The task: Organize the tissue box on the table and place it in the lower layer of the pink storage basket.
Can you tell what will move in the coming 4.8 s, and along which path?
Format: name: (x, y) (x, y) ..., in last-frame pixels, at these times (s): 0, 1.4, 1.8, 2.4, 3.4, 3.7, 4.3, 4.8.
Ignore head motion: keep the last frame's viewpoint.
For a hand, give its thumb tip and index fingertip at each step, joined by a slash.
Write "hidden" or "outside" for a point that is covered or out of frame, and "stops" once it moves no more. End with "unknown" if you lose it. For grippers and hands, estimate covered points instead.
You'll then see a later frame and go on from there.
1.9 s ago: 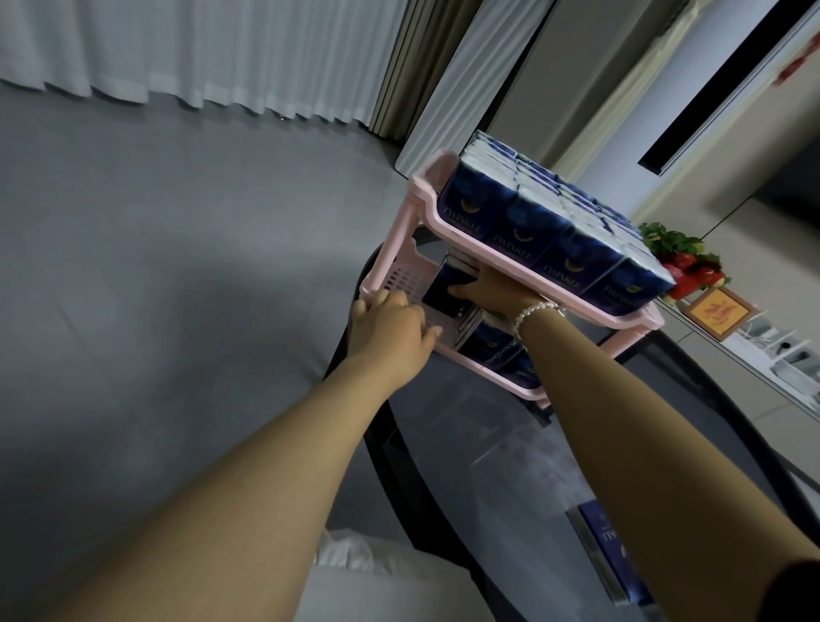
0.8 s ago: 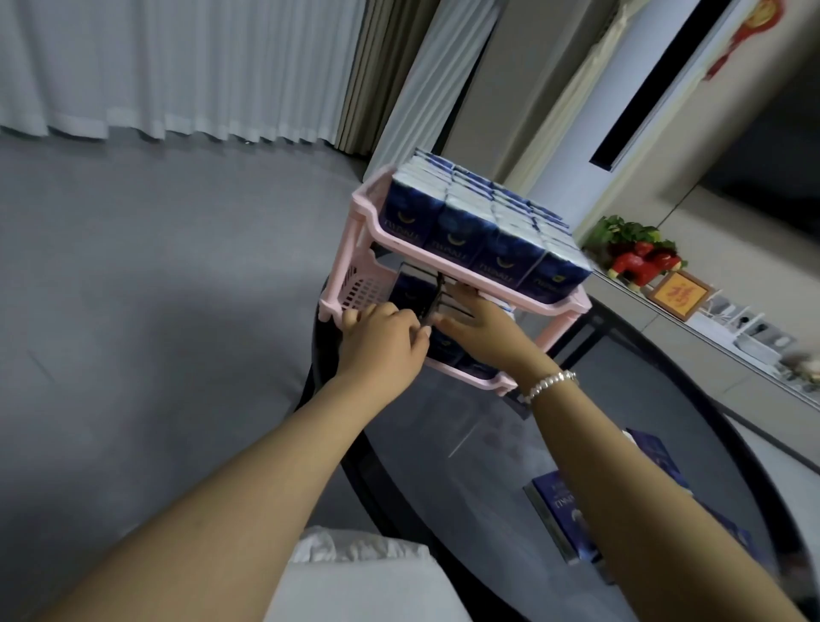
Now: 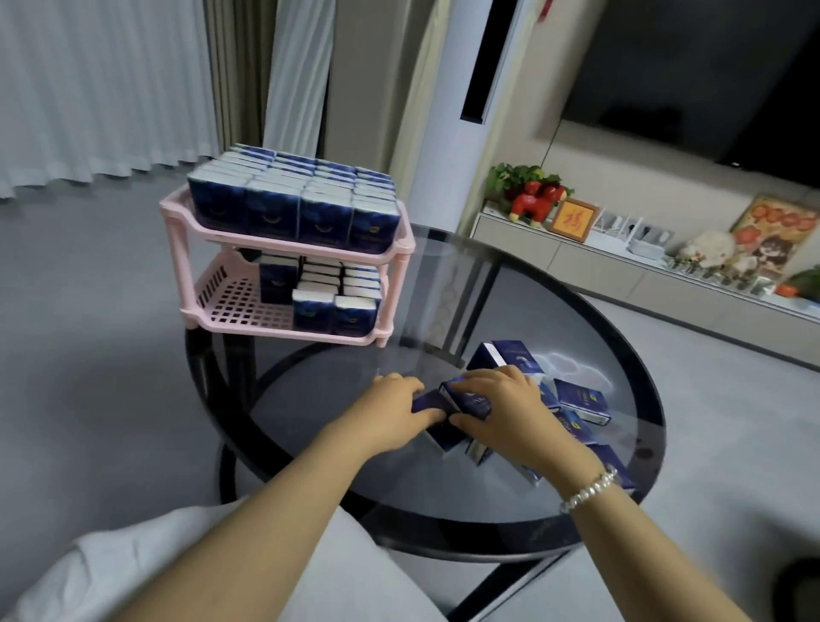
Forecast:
blue tissue pack: (437, 417) (413, 388) (417, 378) (403, 370) (383, 362) (395, 365) (394, 363) (380, 357)
blue tissue pack: (468, 399) (460, 393) (461, 383) (429, 374) (410, 370) (413, 364) (407, 362) (395, 355)
blue tissue pack: hidden hidden hidden (473, 421) (463, 373) (446, 368) (436, 365) (423, 361)
left hand: (444, 410)/(425, 398) (444, 377)/(433, 361) (436, 362)/(427, 354) (427, 369)/(427, 363) (412, 364)/(405, 362) (426, 367)/(409, 361) (429, 369)/(424, 363) (422, 360)/(406, 355)
right hand: (447, 408)/(444, 375) (487, 358)/(467, 390) (464, 374)/(468, 378) (458, 363)/(456, 339) (465, 370)/(469, 372) (451, 365)/(447, 363) (492, 360)/(498, 351) (499, 349)/(499, 339)

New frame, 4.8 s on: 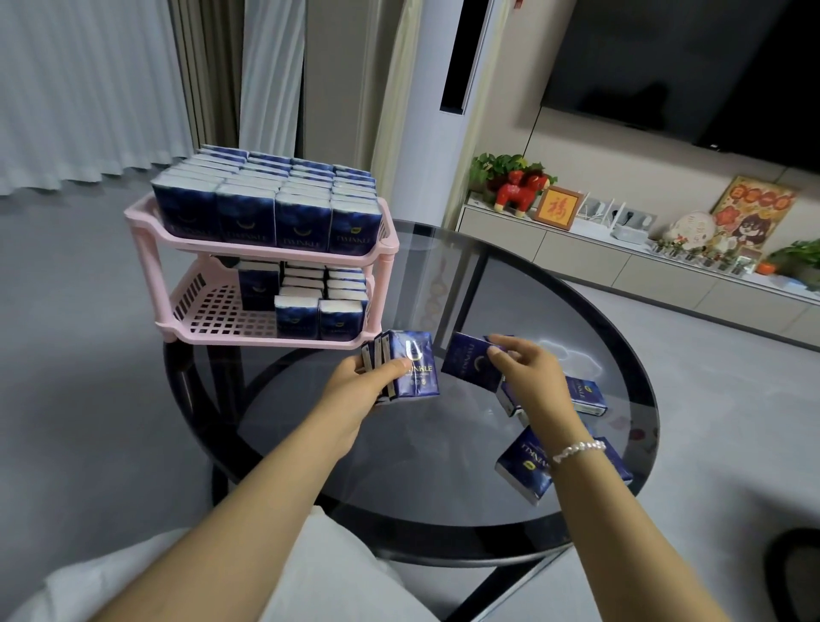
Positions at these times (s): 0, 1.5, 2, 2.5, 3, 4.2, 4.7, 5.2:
blue tissue pack: (369, 362) (371, 347) (376, 347) (315, 313) (239, 272) hidden hidden hidden
blue tissue pack: (384, 359) (376, 361) (382, 360) (315, 324) (240, 285) hidden hidden hidden
blue tissue pack: (413, 364) (376, 378) (380, 375) (308, 337) (227, 297) hidden hidden hidden
blue tissue pack: (471, 360) (389, 410) (384, 404) (318, 365) (247, 320) (271, 307) (281, 312) (254, 312)
left hand: (412, 363)/(395, 358) (380, 436)/(344, 331) (399, 429)/(365, 335) (322, 401)/(304, 304) (252, 352)/(221, 275) (254, 323)/(238, 321) (264, 295)/(252, 271) (449, 377)/(456, 372)
right hand: (491, 346)/(489, 336) (392, 433)/(385, 333) (383, 413)/(375, 333) (309, 385)/(300, 296) (233, 338)/(225, 258) (247, 313)/(252, 266) (291, 303)/(287, 280) (497, 380)/(485, 365)

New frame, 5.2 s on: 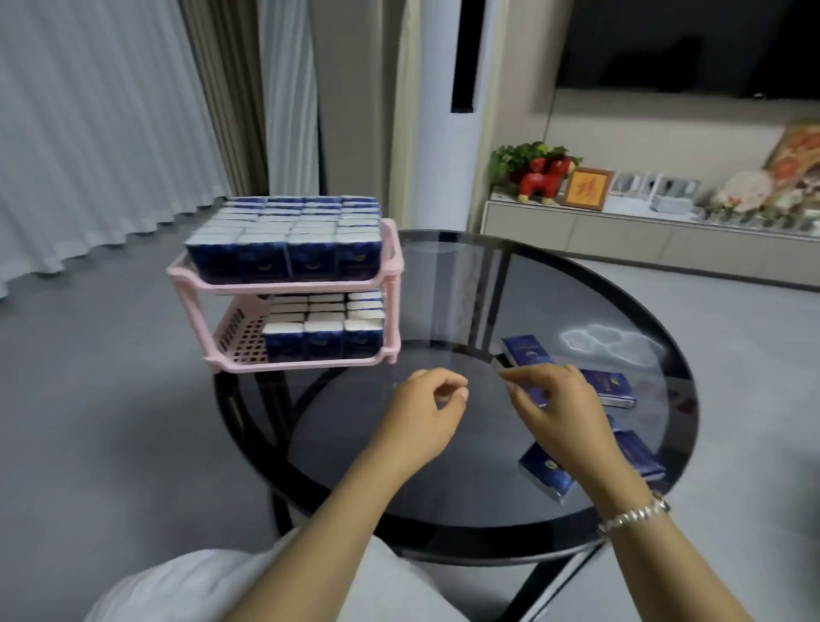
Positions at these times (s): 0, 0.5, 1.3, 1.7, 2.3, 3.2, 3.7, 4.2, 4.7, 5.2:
blue tissue pack: (547, 469) (566, 453) (540, 414) (533, 410) (517, 418) (487, 413) (481, 408) (512, 432) (519, 393) (513, 392)
blue tissue pack: (638, 455) (611, 452) (595, 460) (591, 444) (536, 421) (504, 409) (503, 411) (516, 439) (515, 402) (511, 402)
blue tissue pack: (587, 419) (587, 419) (587, 419) (587, 419) (587, 419) (567, 433) (567, 408) (541, 429) (521, 439) (516, 439)
left hand: (462, 386)/(470, 379) (579, 458)/(539, 440) (527, 411)/(510, 388) (510, 392)/(507, 381) (538, 404)/(512, 381) (497, 387)/(483, 384) (496, 381)/(469, 365) (537, 397)/(527, 399) (517, 448)/(505, 380) (519, 448)/(484, 372)
right hand: (509, 384)/(497, 370) (589, 443)/(598, 411) (573, 454)/(616, 419) (609, 433)/(602, 422) (564, 414)/(563, 398) (554, 434)/(570, 418) (579, 395)/(585, 379) (534, 393)/(529, 370) (530, 436)/(520, 373) (521, 442)/(513, 382)

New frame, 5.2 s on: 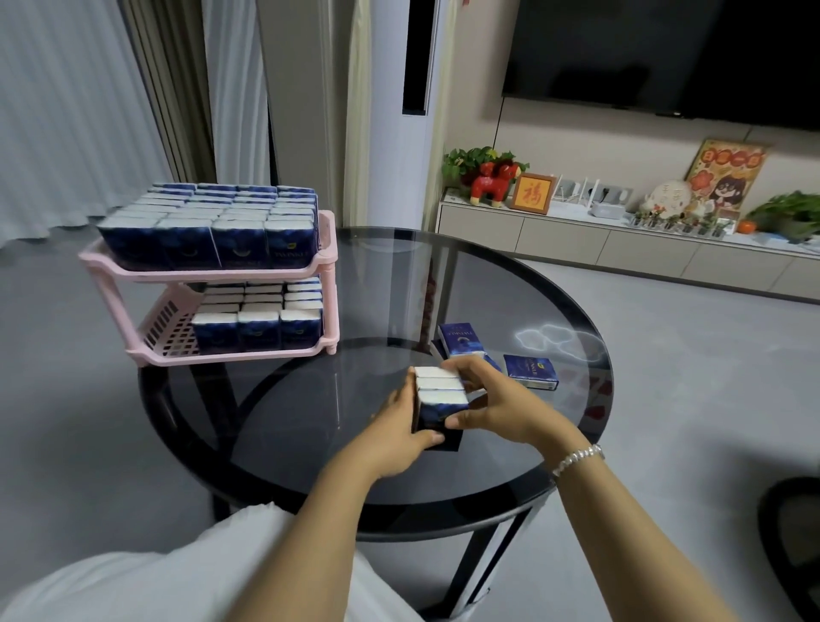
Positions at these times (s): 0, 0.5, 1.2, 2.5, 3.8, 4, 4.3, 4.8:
blue tissue pack: (436, 373) (345, 325) (178, 310) hidden hidden hidden hidden hidden
blue tissue pack: (439, 386) (347, 335) (183, 322) hidden hidden hidden hidden hidden
blue tissue pack: (441, 418) (347, 373) (189, 355) (182, 310) stops
left hand: (444, 428)/(415, 357) (351, 390)/(335, 327) (193, 368)/(158, 340) (167, 324)/(132, 333) (188, 332)/(153, 320) (229, 342)/(216, 328) (345, 358)/(339, 346) (449, 341)/(433, 338)
right hand: (445, 421)/(440, 365) (348, 373)/(341, 314) (177, 358)/(177, 306) (170, 313)/(182, 288) (210, 315)/(210, 298) (265, 329)/(257, 319) (373, 342)/(365, 333) (486, 353)/(486, 338)

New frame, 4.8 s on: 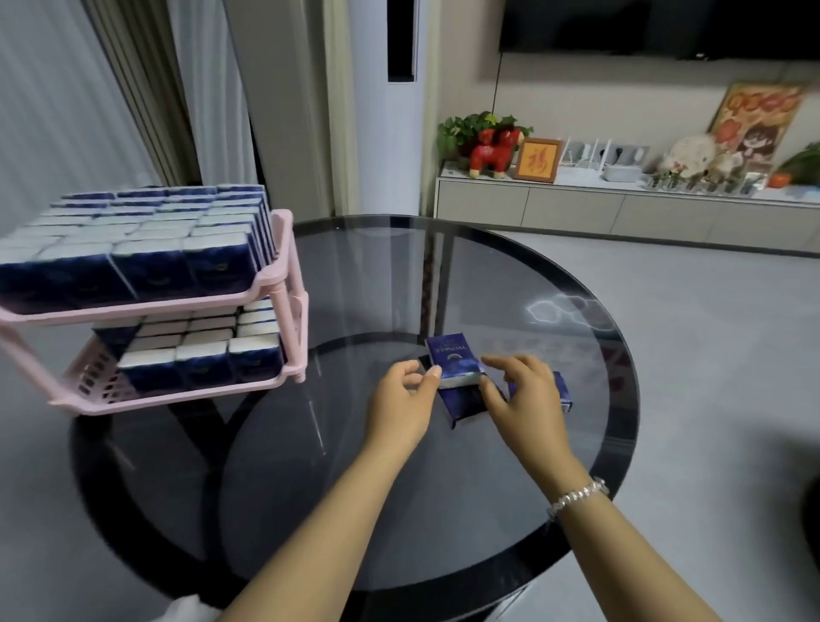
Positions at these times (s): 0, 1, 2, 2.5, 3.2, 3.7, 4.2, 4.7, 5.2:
blue tissue pack: (454, 359) (369, 412) (285, 422) (309, 424) (316, 419) (335, 427) (368, 421) (370, 411) (353, 408)
blue tissue pack: (466, 400) (399, 417) (353, 404) (337, 422) (340, 421) (359, 430) (381, 417) (383, 409) (368, 408)
blue tissue pack: hidden (411, 454) (411, 454) (411, 454) (407, 448) (417, 419) (424, 406) (421, 400) (406, 398)
blue tissue pack: (557, 391) (557, 391) (557, 391) (557, 391) (557, 391) (557, 391) (557, 391) (513, 382) (484, 390)
left hand: (436, 364)/(419, 357) (380, 423)/(361, 413) (275, 384)/(266, 383) (317, 388)/(336, 381) (340, 403)/(336, 390) (362, 409)/(351, 392) (394, 416)/(385, 387) (408, 409)/(390, 385) (399, 404)/(378, 379)
right hand: (482, 376)/(481, 356) (423, 409)/(406, 386) (358, 398)/(362, 363) (342, 407)/(351, 379) (384, 462)/(407, 425) (410, 419)/(409, 397) (415, 402)/(414, 388) (500, 381)/(523, 364) (475, 396)/(497, 364)

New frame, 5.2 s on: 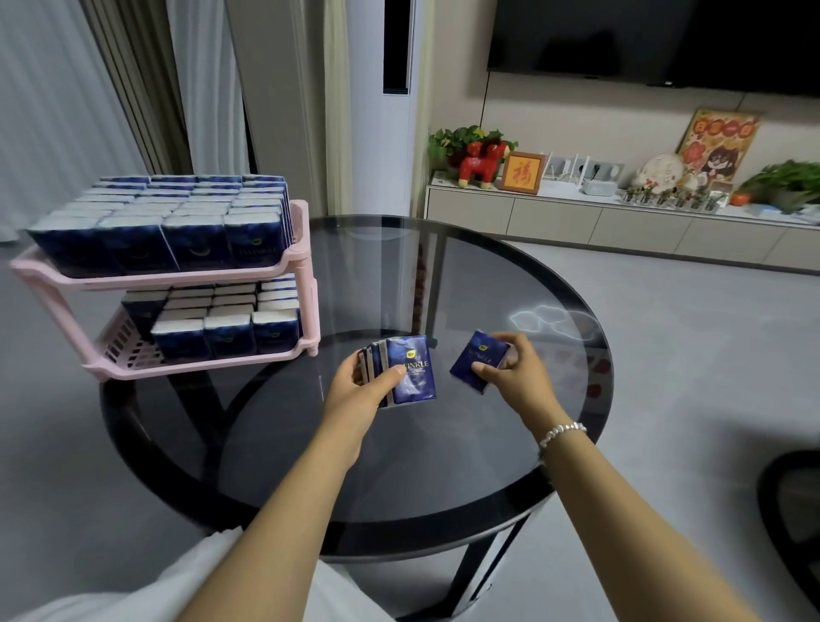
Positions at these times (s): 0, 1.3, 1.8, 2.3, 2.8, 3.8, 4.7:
blue tissue pack: (365, 373) (378, 359) (385, 352) (312, 359) (148, 331) hidden hidden
blue tissue pack: (381, 371) (386, 372) (391, 364) (319, 367) (156, 341) hidden hidden
blue tissue pack: (410, 369) (397, 387) (397, 377) (317, 378) (138, 356) hidden hidden
blue tissue pack: (479, 360) (403, 417) (406, 406) (324, 415) (159, 388) (109, 342) (119, 345)
left hand: (408, 366)/(386, 350) (399, 437)/(355, 346) (417, 430)/(376, 343) (331, 435)/(329, 364) (170, 409)/(162, 347) (114, 364)/(90, 334) (115, 357)/(88, 333)
right hand: (472, 366)/(490, 340) (411, 427)/(396, 344) (412, 420)/(403, 338) (332, 418)/(301, 347) (176, 388)/(155, 324) (113, 349)/(102, 292) (126, 340)/(126, 295)

